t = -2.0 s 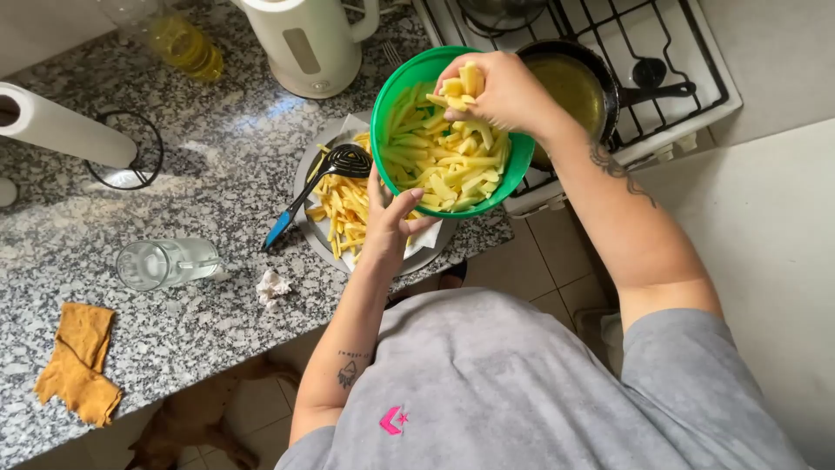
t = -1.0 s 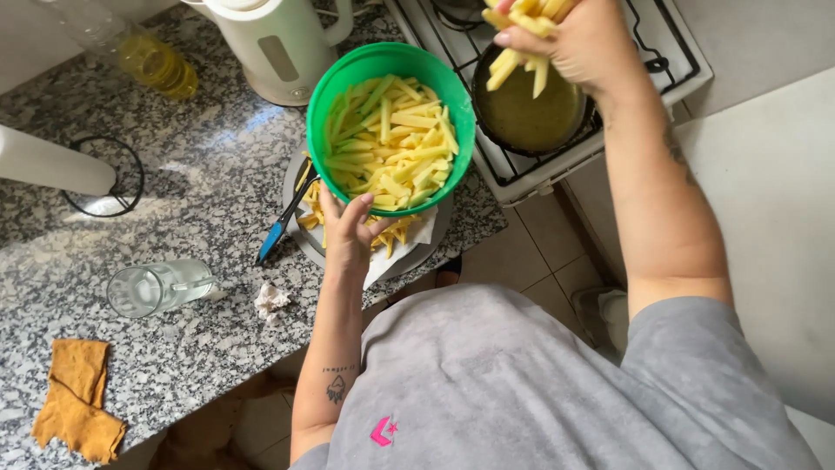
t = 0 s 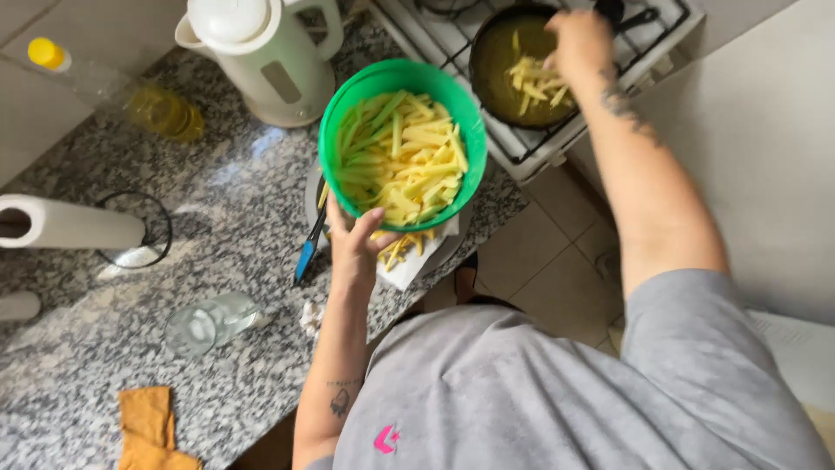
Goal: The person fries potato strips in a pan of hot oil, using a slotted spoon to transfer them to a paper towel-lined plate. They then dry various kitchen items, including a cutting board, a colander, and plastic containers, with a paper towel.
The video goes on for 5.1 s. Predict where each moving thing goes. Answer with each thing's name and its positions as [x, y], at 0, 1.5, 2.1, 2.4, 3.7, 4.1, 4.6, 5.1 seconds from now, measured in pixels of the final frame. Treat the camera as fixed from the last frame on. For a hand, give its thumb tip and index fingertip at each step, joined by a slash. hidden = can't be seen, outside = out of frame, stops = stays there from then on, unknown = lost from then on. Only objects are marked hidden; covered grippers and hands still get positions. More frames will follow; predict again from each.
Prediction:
green plastic bowl: [402, 145] [421, 124] [408, 103] [395, 104] [408, 116] [411, 115] [413, 102] [398, 101]
handful of raw potato strips: hidden [447, 98] [548, 17] [531, 50] hidden hidden hidden hidden
handful of raw potato strips: hidden hidden hidden hidden [392, 165] [409, 141] [481, 52] [512, 51]
left hand: [382, 211]/[336, 175] [394, 187]/[357, 151] [384, 166]/[343, 136] [370, 165]/[337, 134] [388, 180]/[337, 155] [390, 177]/[342, 154] [389, 167]/[351, 134] [378, 164]/[341, 136]
right hand: [549, 63]/[549, 26] [441, 116]/[431, 105] [536, 26]/[536, 16] [522, 60]/[522, 52] [399, 197]/[365, 154] [416, 163]/[394, 136] [473, 67]/[465, 57] [509, 62]/[508, 41]

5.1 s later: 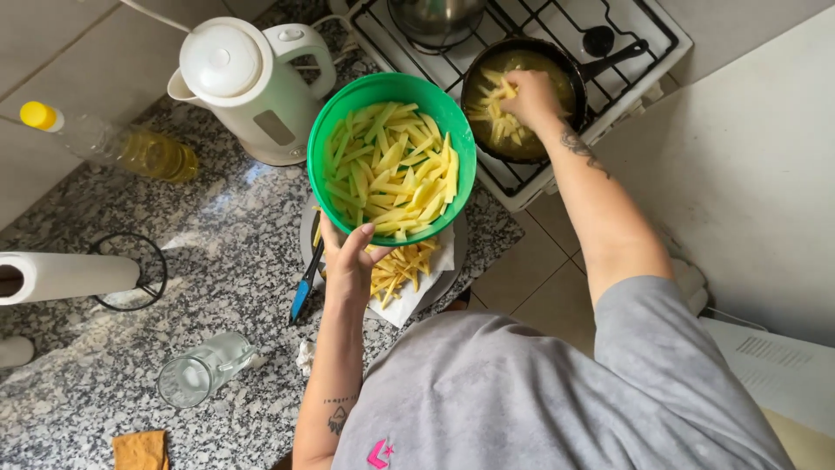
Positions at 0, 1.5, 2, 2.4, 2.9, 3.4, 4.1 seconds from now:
green plastic bowl: [390, 159] [412, 178] [407, 177] [396, 175] [395, 177] [399, 185] [189, 252]
handful of raw potato strips: hidden [402, 221] [456, 138] [531, 110] hidden hidden hidden
left hand: [371, 226]/[334, 192] [388, 243]/[342, 204] [385, 246]/[349, 203] [375, 244]/[339, 203] [373, 247]/[339, 206] [375, 253]/[349, 218] [208, 289]/[192, 291]
right hand: [500, 104]/[499, 85] [407, 227]/[384, 213] [451, 161]/[434, 149] [526, 124]/[513, 117] [550, 108]/[534, 85] [447, 139]/[438, 121] [383, 170]/[381, 163]

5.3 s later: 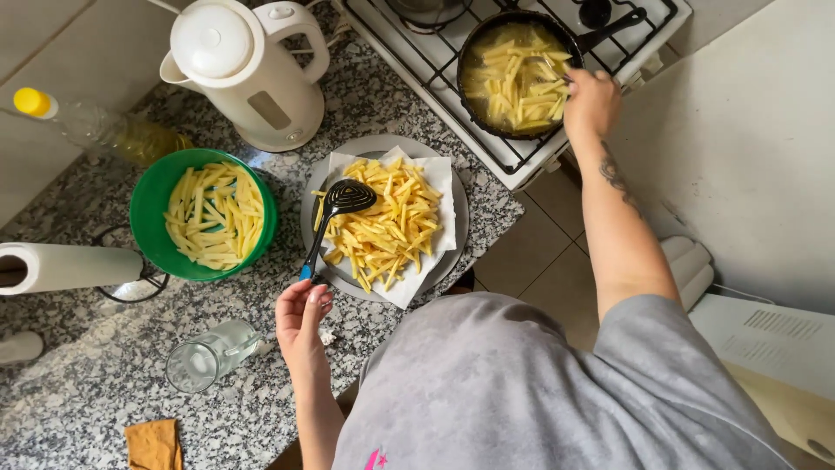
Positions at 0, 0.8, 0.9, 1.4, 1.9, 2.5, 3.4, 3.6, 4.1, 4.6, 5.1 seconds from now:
metal fork with brown handle: [564, 80] [526, 55] [519, 55] [529, 51] [553, 48] [540, 66] [511, 90] [561, 81] [584, 90] [543, 103] [590, 96]
left hand: [316, 294]/[308, 282] [327, 295]/[323, 283] [325, 296]/[322, 285] [326, 295]/[324, 283] [324, 299]/[322, 286] [333, 293]/[332, 282] [339, 291]/[338, 279] [333, 297]/[332, 285] [343, 291]/[341, 278] [345, 291]/[345, 278] [338, 292]/[337, 280]
right hand: [579, 84]/[572, 70] [546, 76]/[536, 52] [535, 73]/[530, 50] [532, 68]/[533, 48] [572, 68]/[558, 43] [557, 76]/[547, 59] [527, 99]/[517, 81] [569, 91]/[570, 72] [597, 100]/[592, 83] [554, 114]/[550, 96] [605, 110]/[602, 94]

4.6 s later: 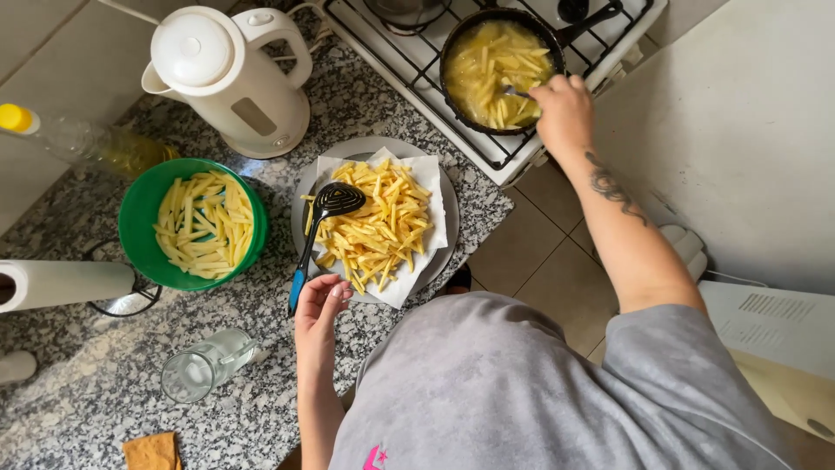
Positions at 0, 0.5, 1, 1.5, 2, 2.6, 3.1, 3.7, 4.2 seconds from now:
metal fork with brown handle: [526, 95] [572, 86] [495, 85] [553, 63] [569, 75] [550, 86] [560, 121] [527, 76] [483, 74]
right hand: [537, 105]/[532, 88] [587, 99]/[583, 84] [505, 97]/[501, 80] [570, 80]/[563, 59] [593, 92]/[578, 70] [568, 97]/[560, 81] [578, 126]/[566, 121] [535, 92]/[535, 71] [509, 83]/[491, 67]

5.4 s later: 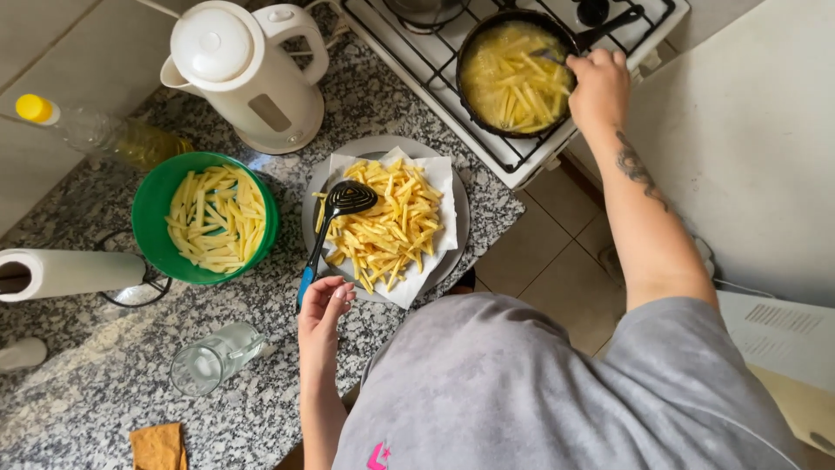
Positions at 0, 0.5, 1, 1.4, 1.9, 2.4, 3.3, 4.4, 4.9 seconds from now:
metal fork with brown handle: [562, 61] [585, 82] [578, 114] [627, 96] [414, 121] [401, 126] [379, 134] stops
a few raw potato strips: hidden hidden hidden hidden hidden hidden [217, 213] [306, 157] [535, 116]
left hand: [341, 290]/[340, 280] [359, 296]/[355, 284] [375, 312]/[370, 299] [372, 321]/[367, 306] [340, 343]/[340, 333] [287, 344]/[291, 336] [297, 347]/[302, 339] [334, 325]/[335, 316] [395, 314]/[394, 304]
right hand: [589, 80]/[571, 55] [604, 94]/[593, 81] [603, 129]/[587, 118] [642, 123]/[638, 109] [437, 129]/[422, 122] [277, 140]/[261, 129] [220, 221]/[207, 212] [316, 155]/[306, 155] [535, 121]/[535, 115]

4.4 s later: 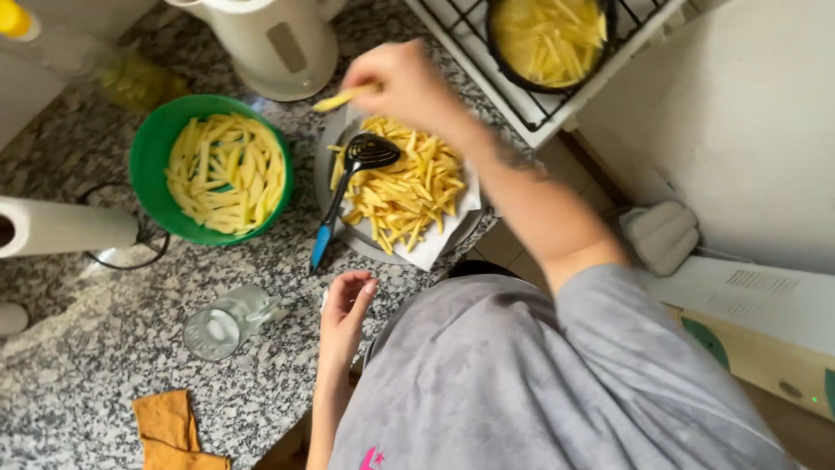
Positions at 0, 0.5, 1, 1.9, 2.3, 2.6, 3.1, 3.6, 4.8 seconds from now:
metal fork with brown handle: [401, 83] [401, 83] [401, 83] [401, 83] [403, 84] [543, 15] [643, 56] [632, 53] [441, 80]
a few raw potato strips: [346, 97] [576, 66] [575, 54] hidden hidden hidden hidden hidden hidden
left hand: [372, 284]/[370, 275] [439, 272]/[435, 262] [442, 288]/[437, 278] [391, 283]/[386, 277] [397, 307]/[393, 296] [408, 300]/[404, 288] [434, 290]/[431, 278] [432, 297]/[429, 285] [416, 318]/[414, 309]
right hand: [356, 94]/[345, 94] [576, 71]/[576, 66] [569, 48]/[575, 41] [489, 67]/[495, 63] [430, 93]/[421, 82] [550, 23]/[530, 24] [679, 64]/[649, 46] [668, 57]/[639, 39] [458, 84]/[440, 67]

